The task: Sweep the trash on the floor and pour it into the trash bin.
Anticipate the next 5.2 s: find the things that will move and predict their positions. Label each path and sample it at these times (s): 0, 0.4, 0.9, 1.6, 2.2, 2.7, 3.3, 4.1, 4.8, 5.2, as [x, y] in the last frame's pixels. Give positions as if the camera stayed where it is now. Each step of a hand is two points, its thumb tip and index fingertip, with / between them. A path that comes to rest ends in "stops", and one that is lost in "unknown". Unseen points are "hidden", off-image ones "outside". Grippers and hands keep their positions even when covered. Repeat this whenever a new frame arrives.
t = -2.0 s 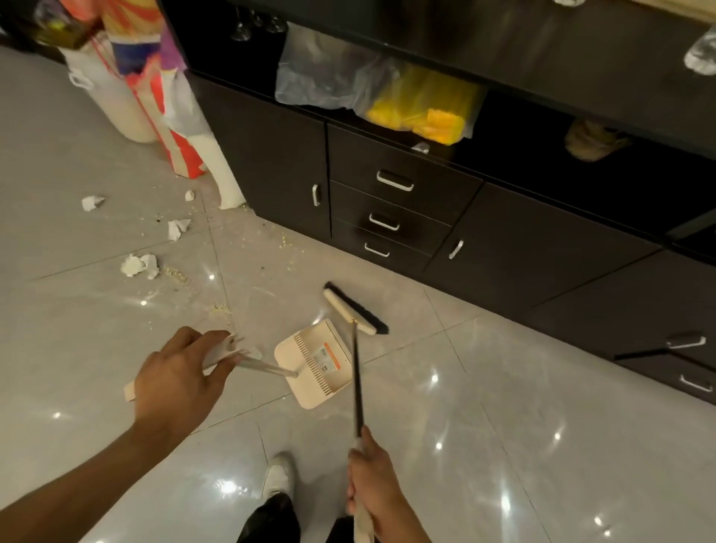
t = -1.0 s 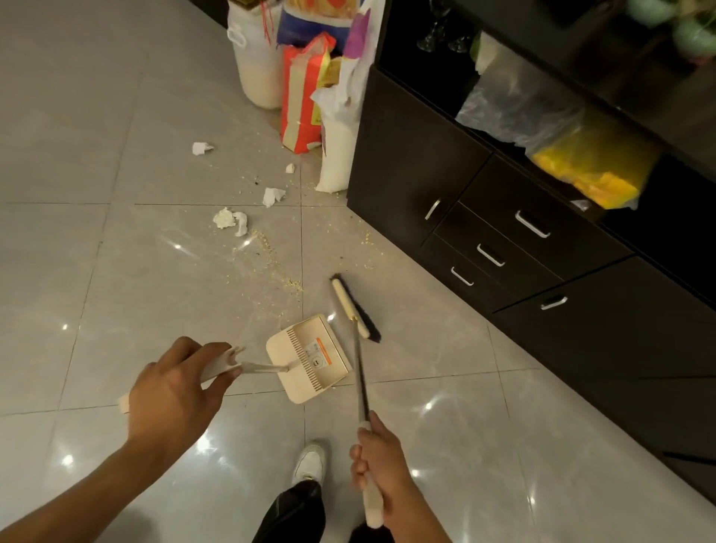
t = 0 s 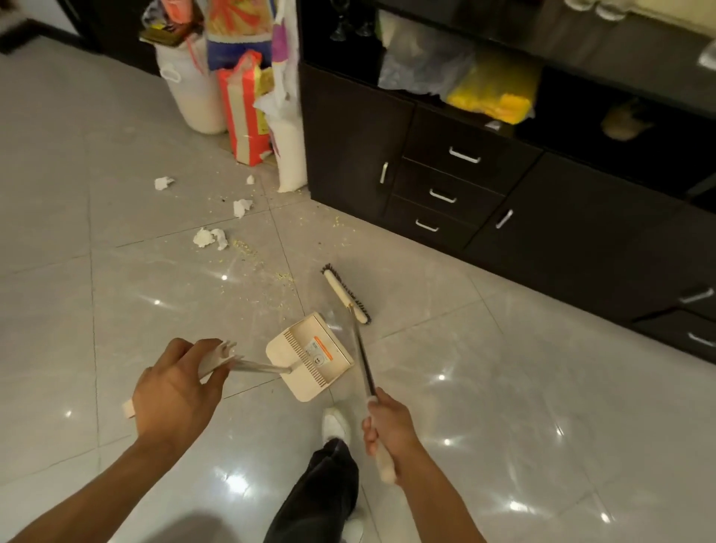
small broom with black bristles: [358, 336] [431, 412] [268, 340] [361, 413] [302, 338] [345, 372] [313, 251] [258, 196] [217, 174] [189, 166]
beige long-handled dustpan: [305, 357] [304, 381] [214, 354] [235, 307] [256, 337] [236, 319] [250, 241] [211, 185] [106, 153] [95, 132]
left hand: [225, 366]/[216, 348] [208, 372]/[204, 348] [136, 345]/[134, 325] [166, 305]/[168, 287] [189, 317]/[191, 297] [164, 305]/[165, 286] [189, 226]/[185, 216] [157, 182]/[150, 169] [57, 154]/[57, 151] [44, 129]/[51, 134]
right hand: [373, 411]/[373, 391] [401, 484]/[407, 464] [250, 401]/[253, 382] [303, 471]/[319, 459] [255, 416]/[281, 404] [287, 423]/[318, 419] [284, 329]/[306, 313] [253, 244]/[257, 233] [195, 214]/[213, 208] [162, 218]/[186, 209]

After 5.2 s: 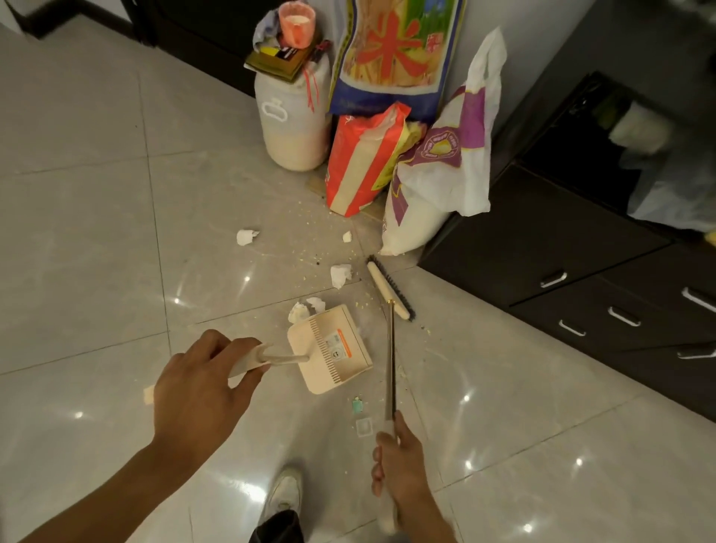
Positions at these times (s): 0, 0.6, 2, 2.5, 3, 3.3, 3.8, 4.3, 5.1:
small broom with black bristles: [392, 334] [398, 299] [380, 334] [361, 301] [340, 304] [342, 250] [324, 294] [342, 303] [466, 397]
beige long-handled dustpan: [326, 349] [311, 310] [321, 333] [281, 365] [262, 358] [253, 345] [258, 336] [254, 363] [341, 428]
tiny white paper wad: [347, 236] [347, 236] [347, 236] [342, 238] [318, 268] [304, 284] stops
left hand: [263, 363]/[256, 348] [249, 318]/[241, 302] [258, 336]/[247, 321] [214, 376]/[205, 355] [191, 365]/[186, 349] [195, 353]/[185, 340] [197, 347]/[189, 331] [193, 372]/[183, 360] [278, 424]/[278, 399]
right hand: [382, 441]/[395, 406] [366, 357]/[376, 341] [383, 459]/[389, 422] [350, 368]/[354, 346] [349, 408]/[355, 372] [363, 318]/[365, 298] [366, 373]/[357, 338] [359, 378]/[357, 345] [432, 487]/[455, 447]

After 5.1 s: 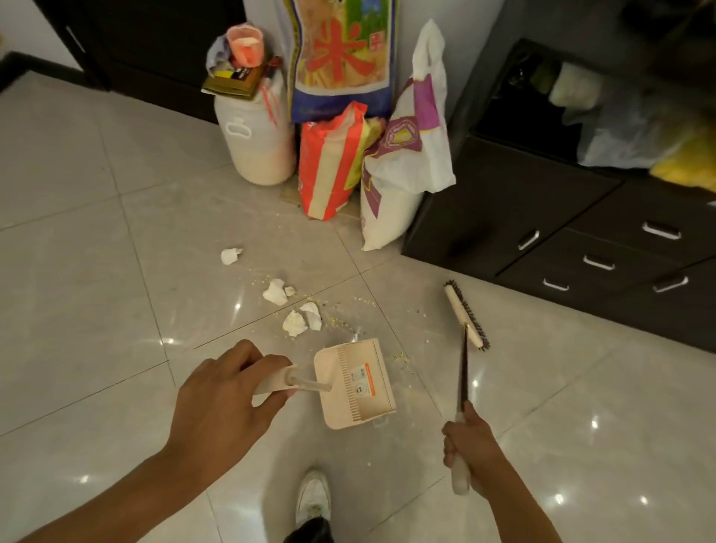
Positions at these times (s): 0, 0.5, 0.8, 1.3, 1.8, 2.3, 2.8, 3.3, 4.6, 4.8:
small broom with black bristles: [464, 353] [410, 381] [497, 421] [512, 341] [480, 342] [456, 401] [405, 498] outside [283, 354] [300, 392]
beige long-handled dustpan: [351, 384] [393, 443] [424, 472] [438, 342] [450, 310] [406, 333] [324, 432] [249, 438] [203, 304] [207, 319]
left hand: [292, 389]/[288, 371] [332, 427]/[338, 406] [363, 422]/[360, 393] [397, 327]/[400, 305] [411, 303]/[415, 284] [358, 299]/[365, 278] [290, 362]/[301, 338] [233, 365]/[248, 339] [158, 260]/[177, 244] [167, 270]/[185, 253]
right hand: [449, 439]/[464, 401] [412, 509]/[419, 458] [468, 540]/[485, 494] [475, 390]/[493, 375] [443, 449]/[459, 421] [398, 475]/[423, 460] outside outside [183, 424]/[233, 412] [181, 456]/[231, 448]

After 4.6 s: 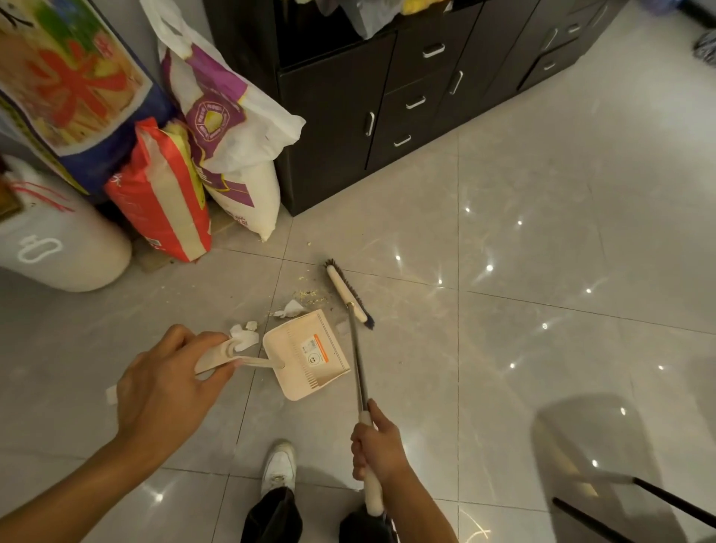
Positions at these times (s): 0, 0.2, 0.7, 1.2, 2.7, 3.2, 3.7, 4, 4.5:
small broom with black bristles: [354, 336] [390, 340] [430, 411] [336, 352] [286, 278] [262, 297] [254, 320] [208, 322] [189, 309]
beige long-handled dustpan: [302, 355] [314, 360] [330, 375] [288, 380] [161, 336] [180, 346] [133, 381] [88, 395] [19, 425]
left hand: [237, 368]/[228, 346] [249, 367]/[240, 345] [264, 375]/[258, 351] [218, 384]/[213, 360] [98, 388]/[73, 377] [102, 395]/[80, 384] [61, 436]/[36, 427] [12, 453]/outside outside
right hand: [360, 438]/[368, 400] [382, 451]/[393, 415] [396, 511]/[402, 468] [325, 457]/[342, 415] [306, 349]/[307, 332] [305, 388]/[306, 355] [279, 411]/[281, 381] [249, 412]/[253, 375] [213, 375]/[210, 361]

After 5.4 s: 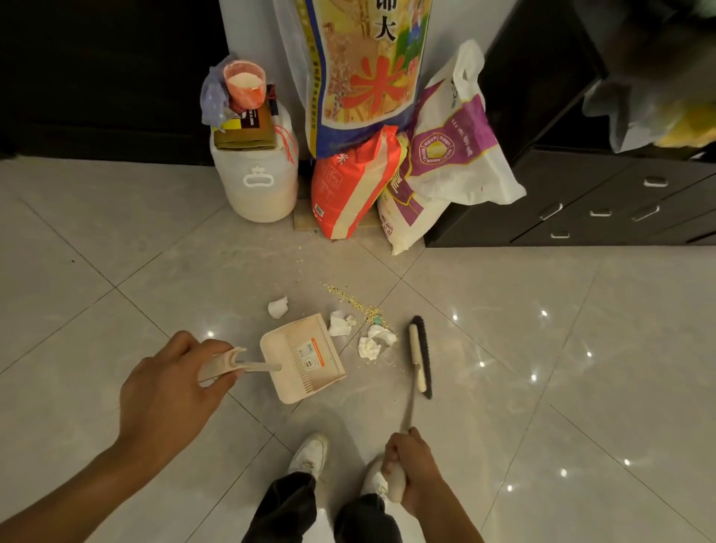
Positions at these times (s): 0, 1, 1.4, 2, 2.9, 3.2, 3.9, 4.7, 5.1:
small broom with black bristles: [413, 386] outside [367, 498] outside [302, 525] outside outside [151, 439] outside
beige long-handled dustpan: [300, 358] [339, 534] outside [284, 541] [147, 499] [122, 536] outside [2, 448] [31, 459]
crumpled white paper ball: [369, 348] [369, 348] [341, 353] [335, 350] [335, 350] [335, 350] [335, 350] [309, 354] [314, 359]
curled white tissue scrap: [383, 334] [383, 334] [369, 331] [359, 322] stops
left hand: [243, 378]/[229, 361] [263, 536]/[253, 510] outside [206, 530]/[195, 511] [53, 493]/[39, 476] [14, 533]/outside outside outside outside
right hand: [390, 461]/[400, 434] outside outside outside outside outside outside [9, 526]/[90, 489] outside

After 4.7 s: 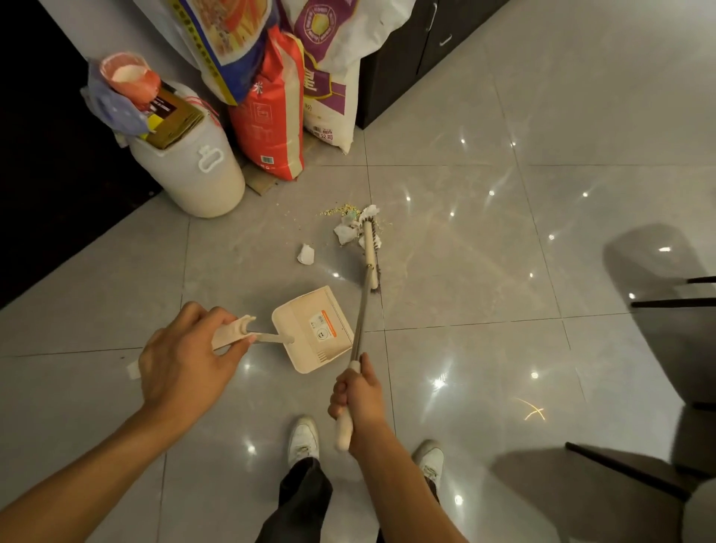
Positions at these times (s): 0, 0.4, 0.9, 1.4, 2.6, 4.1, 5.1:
small broom with black bristles: [365, 293] [451, 372] [422, 374] [458, 367] [439, 337] [338, 217] [290, 221]
beige long-handled dustpan: [310, 329] [330, 323] [359, 338] [401, 349] [416, 331] [289, 244] [244, 231]
crumpled white tissue: [346, 233] [346, 233] [346, 233] [346, 233] [346, 233] [297, 184] hidden
crumpled white paper ball: [369, 242] [375, 242] [375, 242] [375, 242] [375, 242] [347, 223] [317, 214]
left hand: [251, 340]/[231, 336] [277, 331]/[264, 319] [306, 336]/[290, 325] [351, 348]/[342, 330] [361, 332]/[351, 318] [237, 267]/[218, 268] [207, 225]/[187, 223]
right hand: [343, 387]/[357, 351] [399, 449]/[422, 417] [371, 447]/[400, 415] [400, 444]/[429, 425] [395, 398]/[412, 374] [361, 277]/[357, 254] [337, 283]/[329, 261]

